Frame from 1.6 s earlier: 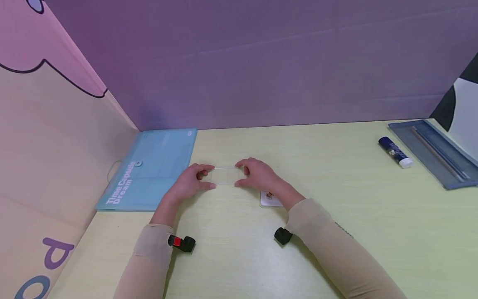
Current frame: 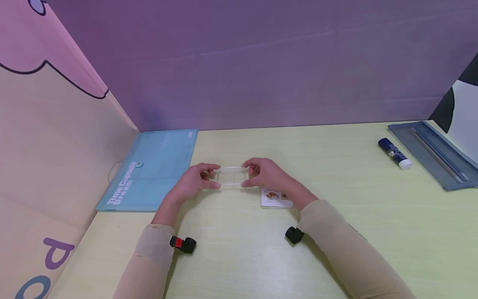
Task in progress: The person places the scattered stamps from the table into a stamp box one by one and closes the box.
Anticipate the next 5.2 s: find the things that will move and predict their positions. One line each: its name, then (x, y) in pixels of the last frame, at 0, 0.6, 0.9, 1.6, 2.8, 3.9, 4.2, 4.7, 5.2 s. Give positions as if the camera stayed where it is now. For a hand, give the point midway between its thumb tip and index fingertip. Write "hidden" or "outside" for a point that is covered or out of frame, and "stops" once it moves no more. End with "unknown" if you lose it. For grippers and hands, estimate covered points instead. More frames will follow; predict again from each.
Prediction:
clear plastic box lid: (232, 176) (238, 179) (242, 181) (251, 182) (266, 189) (276, 195) stops
left hand: (231, 175) (237, 177) (241, 178) (249, 181) (262, 188) (272, 193) stops
right hand: (251, 176) (258, 178) (262, 179) (271, 181) (286, 189) (297, 195) stops

